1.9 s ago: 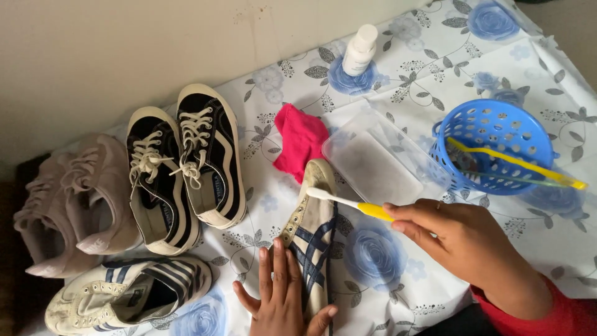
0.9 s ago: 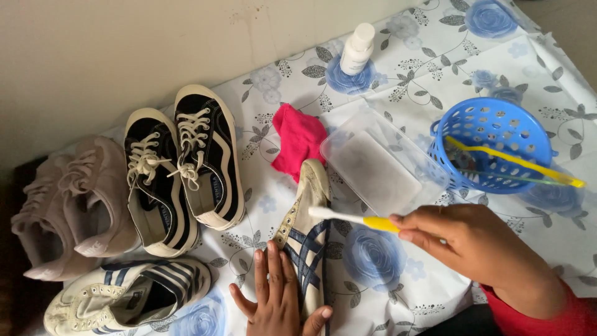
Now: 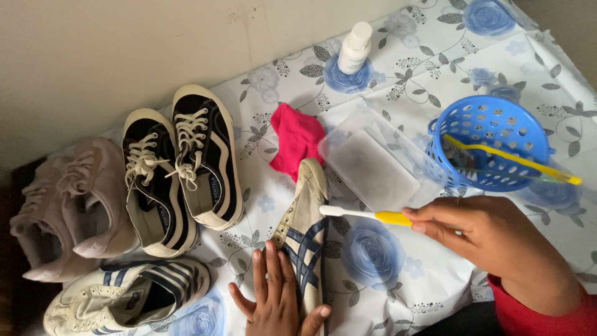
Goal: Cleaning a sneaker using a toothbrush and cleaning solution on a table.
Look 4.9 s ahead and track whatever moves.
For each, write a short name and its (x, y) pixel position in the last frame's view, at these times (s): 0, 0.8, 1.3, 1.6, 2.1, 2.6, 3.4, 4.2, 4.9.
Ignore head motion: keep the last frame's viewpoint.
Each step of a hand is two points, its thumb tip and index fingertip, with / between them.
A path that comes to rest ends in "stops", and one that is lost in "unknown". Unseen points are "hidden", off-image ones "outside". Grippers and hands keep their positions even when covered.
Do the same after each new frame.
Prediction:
yellow and white toothbrush: (379, 217) (361, 227) (354, 227) (350, 233) (349, 234) (350, 232) (370, 236) (357, 235) (359, 223)
right hand: (421, 230)/(407, 212) (399, 244)/(384, 224) (391, 247)/(383, 233) (385, 251)/(376, 234) (387, 249)/(375, 232) (386, 245)/(372, 233) (413, 244)/(394, 224) (397, 245)/(377, 228) (397, 234)/(382, 217)

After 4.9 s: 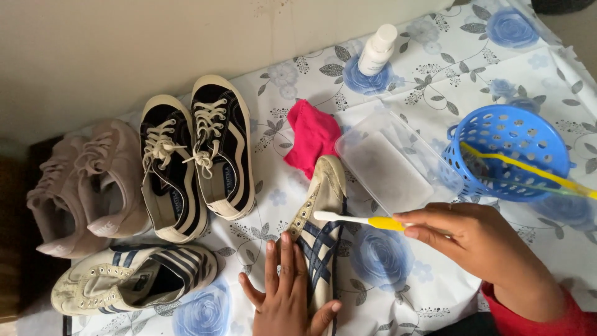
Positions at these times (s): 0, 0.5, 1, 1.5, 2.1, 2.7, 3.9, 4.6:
yellow and white toothbrush: (373, 221) (371, 233) (366, 244) (366, 230) (370, 229) (413, 170) (401, 175) (403, 190)
right hand: (411, 235)/(397, 217) (409, 246)/(398, 233) (404, 253)/(389, 239) (401, 242)/(390, 227) (408, 241)/(394, 225) (448, 193)/(443, 179) (434, 201)/(425, 182) (436, 214)/(418, 196)

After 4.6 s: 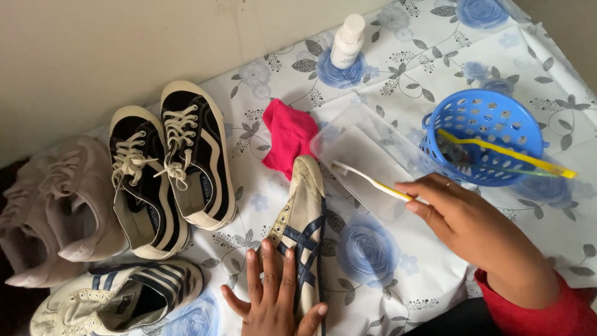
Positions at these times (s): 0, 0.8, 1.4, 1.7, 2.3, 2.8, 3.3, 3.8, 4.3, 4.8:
yellow and white toothbrush: (381, 186) (378, 176) (346, 232) (340, 236) (337, 229) (329, 250) (328, 257) (326, 268) (334, 258) (343, 244)
cream sneaker with navy stripes: (299, 243) (299, 244) (289, 244) (284, 244) (281, 243) (287, 243) (288, 244) (288, 248) stops
left hand: (329, 305)/(290, 252) (326, 303)/(278, 253) (311, 300)/(264, 253) (307, 299)/(255, 251) (305, 299)/(257, 250) (305, 305)/(266, 254) (309, 304)/(266, 253) (314, 316)/(265, 252) (314, 312)/(264, 252) (305, 303)/(266, 252)
right hand: (414, 208)/(396, 190) (418, 199)/(403, 183) (389, 242)/(364, 225) (383, 243)/(357, 229) (376, 239)/(356, 224) (370, 258)/(344, 242) (368, 263)/(343, 249) (364, 275)/(353, 264) (376, 264)/(360, 250) (385, 254)/(371, 240)

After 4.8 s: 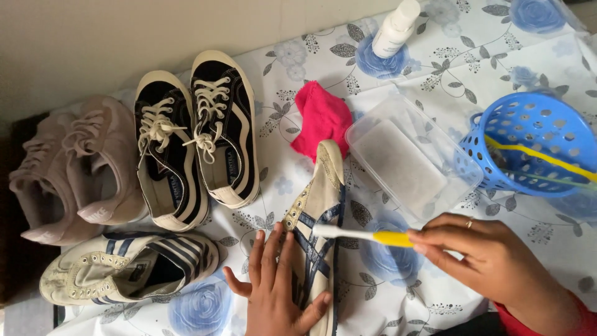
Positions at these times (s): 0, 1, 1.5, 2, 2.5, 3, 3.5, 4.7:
yellow and white toothbrush: (377, 237) (374, 240) (376, 249) (372, 259) (368, 262) (364, 254) (366, 274) (373, 276)
cream sneaker with navy stripes: (315, 235) (305, 233) (304, 232) (303, 232) (304, 231) (306, 232) (306, 232) (322, 234)
left hand: (329, 292)/(292, 236) (319, 286)/(287, 233) (315, 286)/(284, 233) (315, 285)/(282, 232) (324, 290)/(284, 233) (325, 290)/(287, 234) (325, 291)/(287, 234) (336, 308)/(306, 239)
right hand: (422, 252)/(410, 235) (410, 251)/(410, 246) (414, 256)/(415, 255) (406, 263)/(409, 264) (402, 266)/(416, 269) (400, 261)/(397, 257) (402, 277)/(392, 262) (417, 285)/(399, 266)

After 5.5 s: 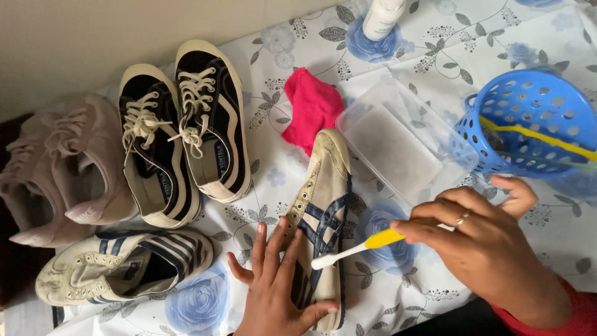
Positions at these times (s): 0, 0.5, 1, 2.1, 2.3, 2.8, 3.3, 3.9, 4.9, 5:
yellow and white toothbrush: (369, 244) (361, 244) (358, 251) (366, 234) (375, 212) (375, 213) (374, 213) (390, 194) (431, 167) (430, 169)
left hand: (339, 309)/(300, 234) (344, 311)/(304, 235) (343, 311)/(304, 236) (341, 312)/(303, 236) (340, 312)/(302, 235) (327, 298)/(296, 238) (328, 296)/(295, 239) (329, 291)/(295, 239) (326, 287)/(287, 231) (327, 287)/(287, 231)
right hand: (415, 218)/(396, 231) (415, 209)/(385, 231) (413, 215)/(379, 238) (417, 206)/(390, 220) (423, 194)/(400, 195) (428, 201)/(401, 196) (425, 204)/(400, 195) (437, 186)/(416, 178) (497, 191)/(457, 172) (493, 192)/(459, 180)

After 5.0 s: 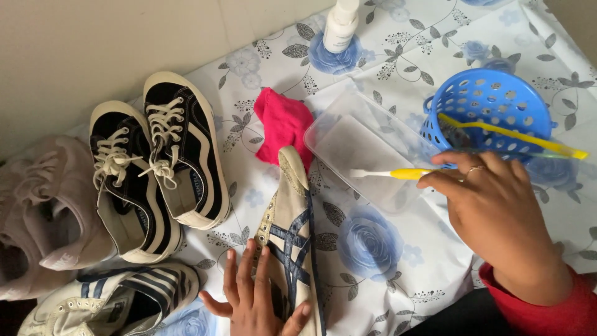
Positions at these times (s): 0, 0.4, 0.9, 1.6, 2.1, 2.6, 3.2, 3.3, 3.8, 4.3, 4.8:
yellow and white toothbrush: (397, 174) (383, 175) (384, 204) (380, 192) (377, 187) (379, 178) (375, 187) (379, 179) (344, 227) (341, 244) (314, 239)
cream sneaker with navy stripes: (287, 241) (286, 240) (287, 241) (288, 241) (288, 241) (288, 241) (288, 241) (288, 240) (289, 246) (290, 249) (287, 254)
clear plastic container: (368, 150) (367, 154) (368, 186) stops
left hand: (311, 304)/(265, 252) (312, 304)/(264, 251) (311, 304)/(265, 251) (311, 305)/(265, 251) (312, 306)/(265, 251) (313, 305)/(266, 252) (312, 306)/(265, 252) (311, 304)/(266, 251) (313, 305)/(259, 247) (315, 311)/(255, 252) (314, 312)/(253, 255)
right hand: (459, 190)/(425, 182) (414, 209)/(408, 208) (450, 240)/(403, 225) (455, 207)/(409, 180) (430, 208)/(400, 185) (444, 200)/(410, 177) (440, 210)/(406, 185) (433, 198)/(412, 171) (393, 224)/(374, 211) (400, 236)/(370, 227) (372, 223)/(338, 221)

